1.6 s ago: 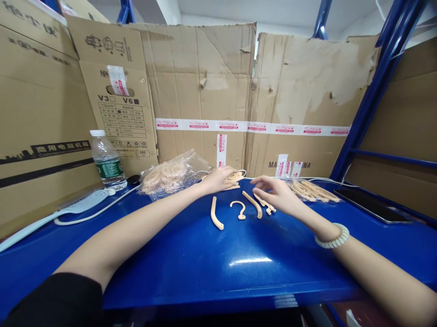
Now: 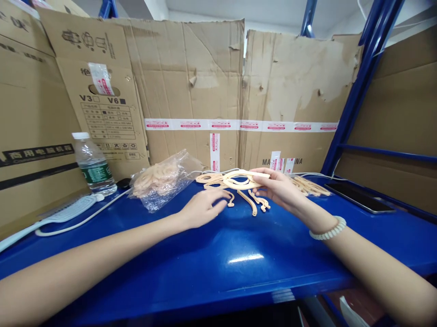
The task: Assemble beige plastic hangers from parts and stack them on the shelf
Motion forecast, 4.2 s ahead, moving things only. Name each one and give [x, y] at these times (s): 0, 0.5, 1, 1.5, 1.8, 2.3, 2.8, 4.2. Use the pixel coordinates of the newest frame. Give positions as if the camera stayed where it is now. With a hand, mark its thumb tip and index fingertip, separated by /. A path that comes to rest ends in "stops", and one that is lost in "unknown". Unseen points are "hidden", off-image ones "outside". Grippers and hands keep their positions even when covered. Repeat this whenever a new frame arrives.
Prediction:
beige folding plastic hanger: [240, 180] [227, 223] [217, 204] [214, 218] [206, 245] [202, 254] [197, 230] [213, 228]
beige notched hanger end piece: hidden hidden hidden hidden hidden hidden [271, 166] [260, 197]
left hand: [227, 200]/[232, 198] [228, 219]/[229, 222] [203, 185]/[204, 194] [222, 200]/[224, 211] [229, 220]/[225, 222] [226, 223]/[220, 242] [221, 207]/[222, 216] [212, 203]/[221, 197]
right hand: [252, 176]/[250, 173] [231, 210]/[228, 197] [242, 189]/[244, 192] [236, 200]/[237, 197] [228, 218]/[229, 215] [235, 216]/[227, 228] [254, 178]/[250, 180] [224, 253]/[218, 246]

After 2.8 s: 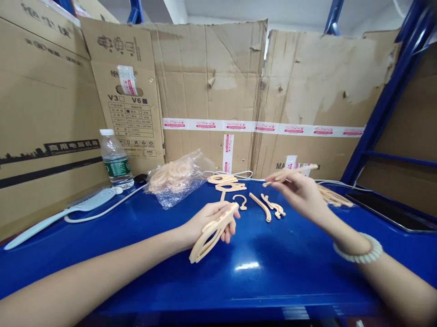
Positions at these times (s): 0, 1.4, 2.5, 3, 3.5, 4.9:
beige folding plastic hanger: [213, 233] [228, 231] [226, 217] [224, 215] [225, 216] [228, 219]
beige notched hanger end piece: [292, 172] [279, 204] stops
beige curved hanger arm: hidden hidden [271, 192] [261, 207] [262, 210] [264, 205]
left hand: [238, 211]/[238, 220] [226, 205]/[236, 200] [227, 202]/[227, 218] [224, 202]/[227, 217] [225, 202]/[228, 218] [234, 209]/[234, 216]
right hand: [274, 183]/[268, 185] [241, 259]/[234, 251] [268, 193]/[266, 189] [262, 212]/[255, 220] [263, 218]/[260, 221] [249, 234]/[246, 235]

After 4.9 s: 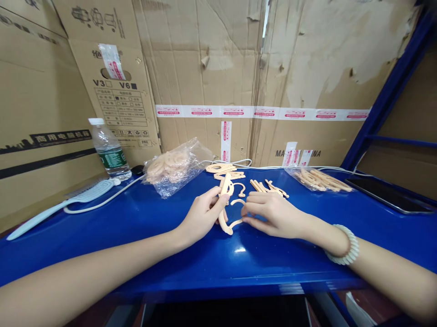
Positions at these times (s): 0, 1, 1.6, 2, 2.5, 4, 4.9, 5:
beige folding plastic hanger: [225, 205] [226, 212] [223, 221] [212, 235] [212, 216] [221, 206] [224, 213] [225, 215]
beige notched hanger end piece: hidden hidden hidden [248, 213] [276, 176] [272, 190] stops
left hand: [231, 195]/[231, 202] [230, 205]/[232, 198] [233, 211]/[224, 213] [231, 205]/[225, 212] [226, 187]/[228, 199] [216, 186]/[218, 187] [234, 219]/[231, 223] [232, 220]/[229, 225]
right hand: [246, 219]/[243, 220] [243, 203]/[242, 213] [239, 212]/[243, 223] [241, 217]/[256, 228] [271, 163]/[268, 173] [238, 225]/[236, 218] [238, 227]/[238, 220] [238, 233]/[237, 222]

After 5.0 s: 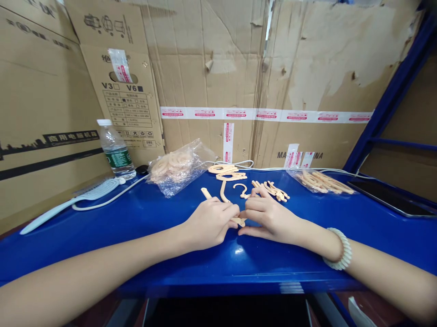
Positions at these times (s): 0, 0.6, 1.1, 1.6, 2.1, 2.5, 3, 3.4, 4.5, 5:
beige folding plastic hanger: [227, 214] [217, 195] [223, 191] [226, 193] [222, 188] stops
beige hanger hook: hidden [256, 200] [246, 192] [242, 190] stops
left hand: [234, 220]/[230, 224] [230, 209]/[230, 212] [223, 202]/[229, 204] [223, 199]/[229, 193] [228, 204]/[229, 202] [226, 202]/[227, 202] [226, 202]/[227, 201] [226, 203]/[227, 202] [224, 205]/[226, 205] [229, 219]/[226, 221]
right hand: [239, 232]/[239, 222] [244, 205]/[243, 204] [245, 195]/[242, 194] [242, 197]/[239, 195] [244, 197]/[240, 196] [252, 193]/[245, 186] [262, 208]/[255, 202] [283, 201]/[268, 188] [257, 182]/[250, 172] [241, 179]/[236, 172]

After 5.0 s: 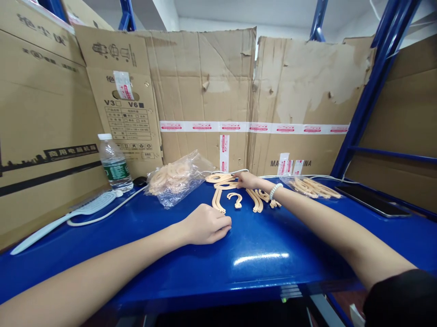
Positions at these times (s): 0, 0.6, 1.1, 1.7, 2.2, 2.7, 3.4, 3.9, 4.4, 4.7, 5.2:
beige folding plastic hanger: [227, 184] [238, 178] [234, 215] [234, 208] [233, 210] [227, 222] [222, 241] [223, 244] [219, 224] [224, 224] [226, 222]
beige notched hanger end piece: hidden hidden hidden hidden hidden hidden hidden [267, 226] [269, 192] [273, 197] [271, 198]
left hand: [229, 227]/[226, 229] [226, 210]/[232, 203] [237, 211]/[238, 213] [226, 194]/[227, 194] [223, 195]/[223, 194] [240, 207]/[236, 215] [238, 218]/[230, 233] [240, 220]/[232, 238] [233, 205]/[238, 208] [232, 206]/[238, 204] [229, 205]/[237, 195]
right hand: [238, 188]/[233, 181] [249, 173]/[250, 170] [246, 202]/[241, 193] [246, 202]/[248, 204] [254, 189]/[255, 188] [246, 208]/[247, 204] [247, 213]/[243, 221] [248, 220]/[244, 229] [272, 191]/[266, 183] [275, 196]/[269, 190] [240, 248]/[232, 242]

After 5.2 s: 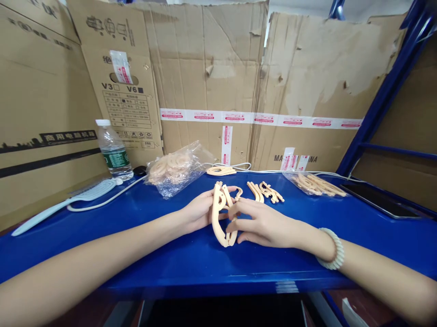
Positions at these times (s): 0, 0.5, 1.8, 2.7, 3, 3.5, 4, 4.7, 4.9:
beige folding plastic hanger: [224, 215] [228, 210] [220, 202] [219, 203] [219, 201] [222, 199] [225, 201] [229, 199] [230, 197]
beige curved hanger arm: hidden hidden [250, 200] [256, 192] [257, 192] [257, 193] [257, 189] [257, 189] hidden
left hand: [228, 198]/[237, 189] [230, 189]/[234, 199] [220, 189]/[222, 200] [221, 186]/[219, 202] [220, 188]/[220, 201] [225, 196]/[228, 196] [231, 196]/[231, 195] [230, 196]/[233, 194] [226, 195]/[231, 195]
right hand: [237, 242]/[230, 235] [241, 219]/[234, 219] [247, 209]/[243, 219] [250, 203]/[247, 204] [250, 204]/[248, 201] [250, 200]/[246, 196] [243, 218]/[232, 219] [247, 192]/[242, 191] [247, 191]/[248, 188]

